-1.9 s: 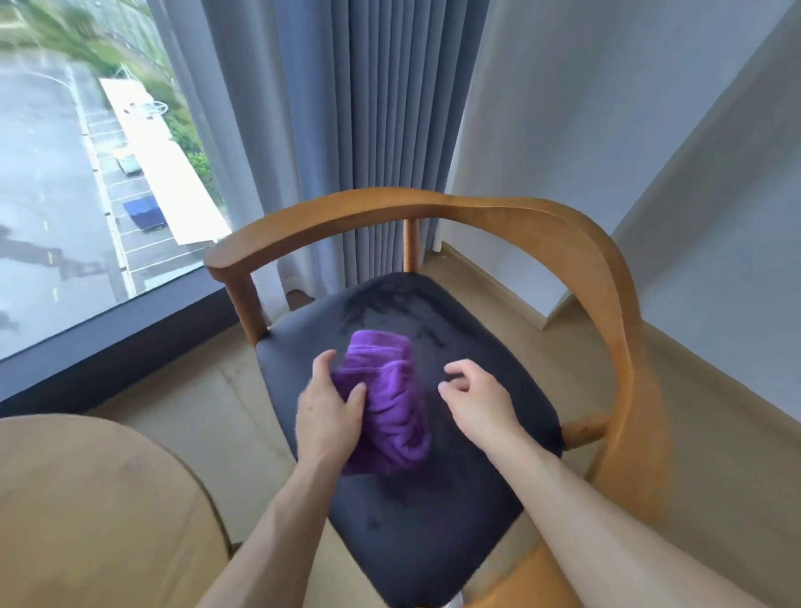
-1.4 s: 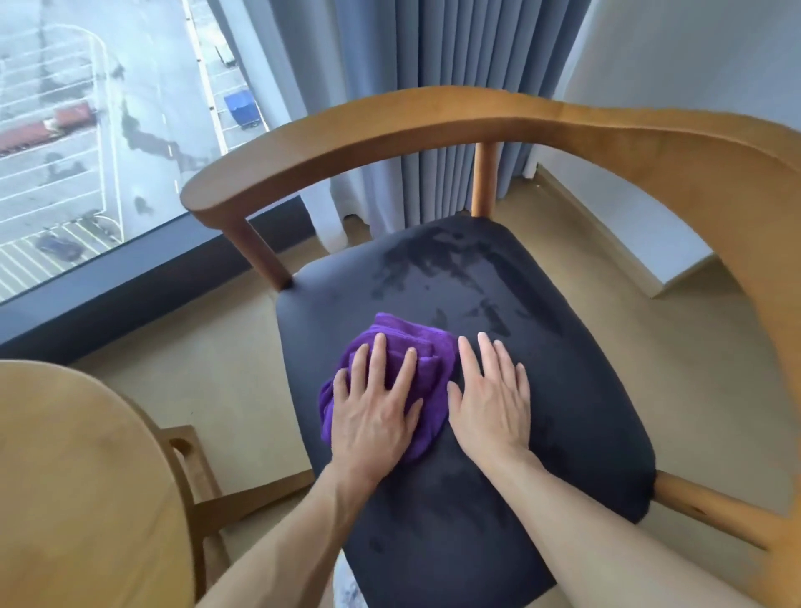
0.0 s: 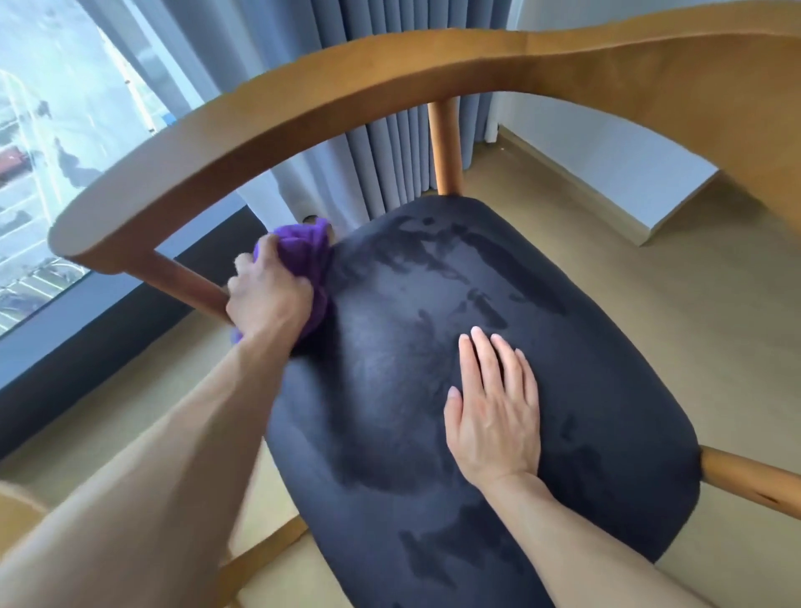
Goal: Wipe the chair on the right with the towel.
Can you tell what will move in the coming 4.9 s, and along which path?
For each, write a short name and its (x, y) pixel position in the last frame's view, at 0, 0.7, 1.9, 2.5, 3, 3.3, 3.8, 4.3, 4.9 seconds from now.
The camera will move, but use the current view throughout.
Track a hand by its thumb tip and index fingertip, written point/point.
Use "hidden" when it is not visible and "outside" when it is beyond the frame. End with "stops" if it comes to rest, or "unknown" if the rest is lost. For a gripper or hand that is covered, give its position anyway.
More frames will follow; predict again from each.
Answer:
purple towel: (293, 276) (407, 236) (446, 302) (344, 379) outside (321, 422) (450, 482) (568, 543) (451, 383)
left hand: (289, 285)/(272, 244) (419, 249)/(399, 204) (427, 325)/(469, 289) (307, 389)/(338, 346) outside (288, 439)/(293, 397) (420, 480)/(425, 444) (595, 535)/(556, 472) (406, 384)/(405, 339)
right hand: (458, 386)/(473, 338) (459, 390)/(472, 344) (463, 388)/(472, 345) (480, 383)/(473, 336) (494, 400)/(473, 348) (500, 418)/(482, 378) (508, 383)/(493, 354) (591, 390)/(598, 377) (435, 401)/(442, 335)

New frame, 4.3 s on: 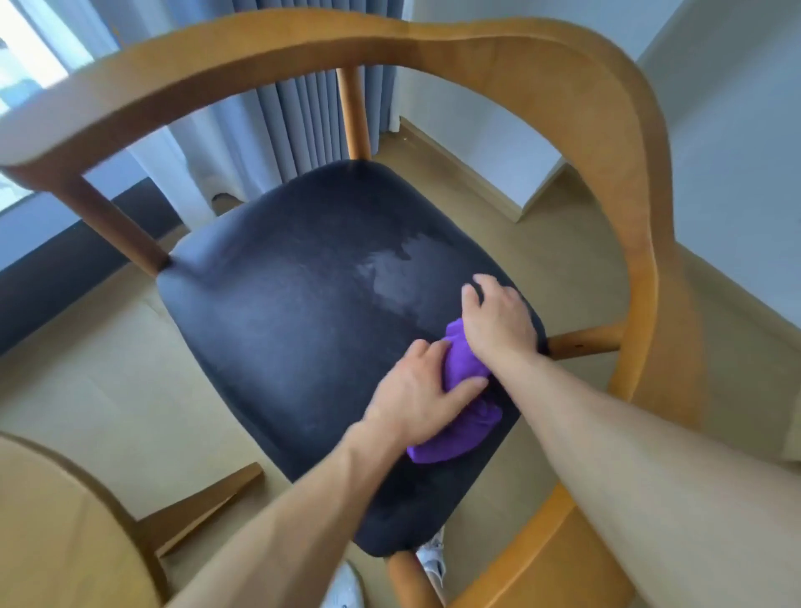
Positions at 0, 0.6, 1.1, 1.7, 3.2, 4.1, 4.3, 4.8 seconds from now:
purple towel: (461, 395) (370, 293) (437, 250) (447, 246) (416, 359) (477, 362) (484, 383) (348, 441)
left hand: (475, 375)/(450, 349) (332, 303)/(329, 271) (333, 300)/(330, 266) (329, 303)/(327, 266) (332, 303)/(328, 268) (337, 302)/(334, 265) stops
right hand: (469, 284)/(476, 282) (358, 308)/(360, 254) (439, 255)/(442, 217) (439, 246)/(444, 218) (404, 379)/(416, 347) (509, 353)/(532, 331) (488, 389)/(528, 371) (337, 418)/(377, 413)

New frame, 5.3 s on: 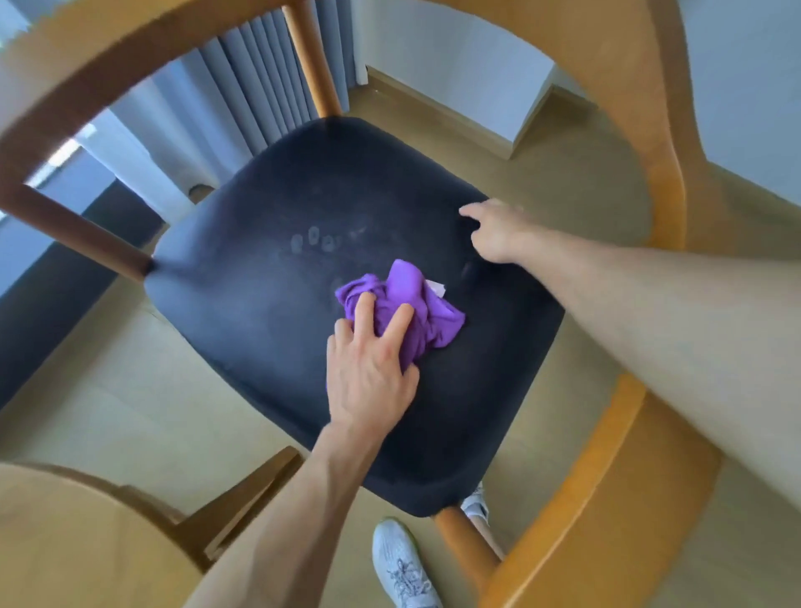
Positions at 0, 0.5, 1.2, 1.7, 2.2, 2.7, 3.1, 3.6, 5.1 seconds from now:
purple towel: (400, 315) (507, 355) (480, 347) (417, 472) (453, 391) (380, 273) (249, 233) (418, 268) (317, 393)
left hand: (404, 373)/(403, 319) (515, 385)/(525, 346) (537, 378)/(533, 367) (416, 501)/(438, 501) (476, 423)/(478, 388) (406, 288)/(396, 258) (246, 235)/(224, 212) (400, 285)/(415, 260) (300, 422)/(307, 388)
right hand: (485, 229)/(464, 209) (458, 240)/(464, 212) (437, 251)/(453, 203) (440, 254)/(456, 203) (437, 257)/(453, 207) (441, 255)/(454, 208) (453, 245)/(455, 207) (470, 216)/(472, 204) (422, 280)/(406, 238)

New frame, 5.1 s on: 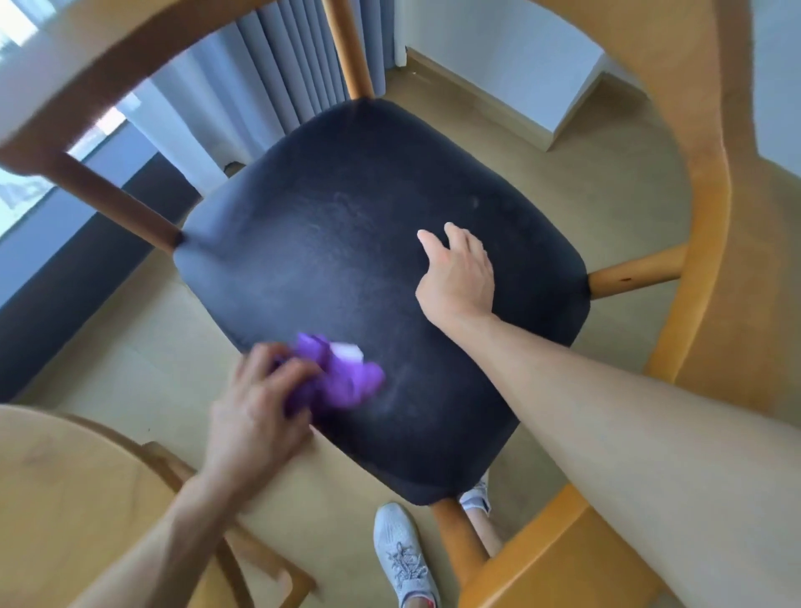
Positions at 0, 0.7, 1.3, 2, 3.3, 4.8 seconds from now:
purple towel: (325, 376) (379, 150) (349, 175) (389, 302) (352, 342) (126, 200)
left hand: (307, 402)/(316, 370) (391, 158)/(379, 144) (351, 171)/(358, 155) (379, 272)/(380, 266) (275, 316)/(300, 316) (44, 201)/(79, 196)
right hand: (439, 272)/(426, 228) (506, 193)/(504, 181) (506, 174)/(502, 154) (416, 238)/(419, 235) (405, 314)/(392, 296) (131, 158)/(108, 156)

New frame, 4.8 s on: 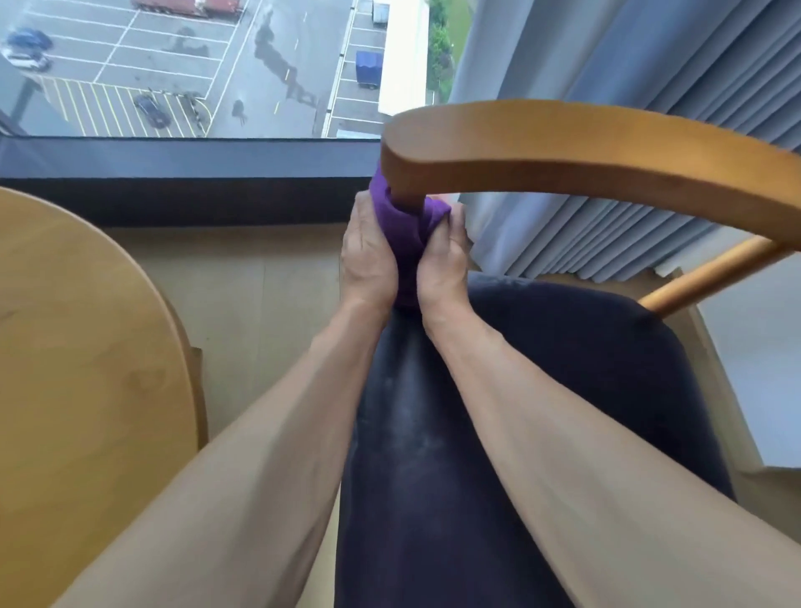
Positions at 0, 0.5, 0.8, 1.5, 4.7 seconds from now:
purple towel: (405, 232) (397, 247) (405, 268) (742, 277) outside
left hand: (362, 191)/(377, 196) (363, 227)/(381, 233) (375, 259)/(401, 258) (712, 230)/(721, 215) outside
right hand: (446, 212)/(429, 193) (433, 241)/(417, 226) (450, 267)/(444, 250) outside unknown

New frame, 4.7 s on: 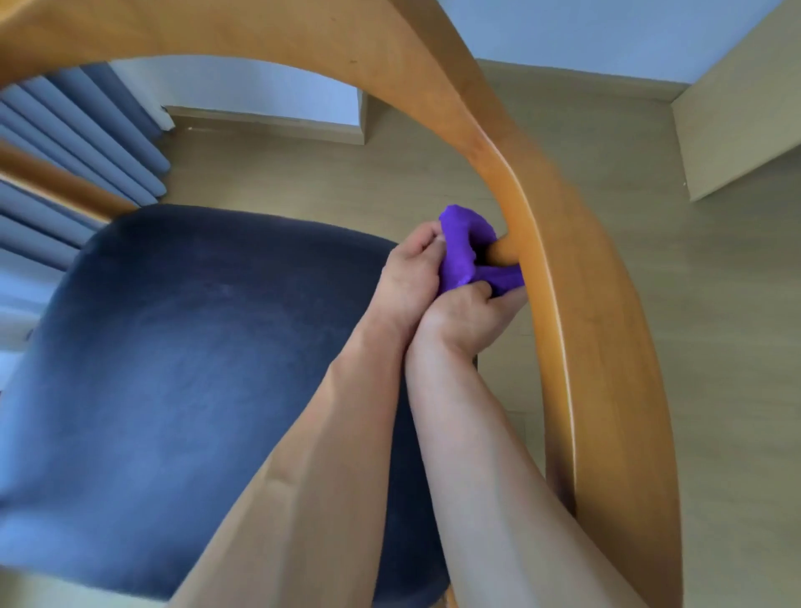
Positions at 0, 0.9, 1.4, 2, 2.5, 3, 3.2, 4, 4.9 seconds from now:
purple towel: (469, 255) hidden hidden outside outside outside outside (561, 353) outside

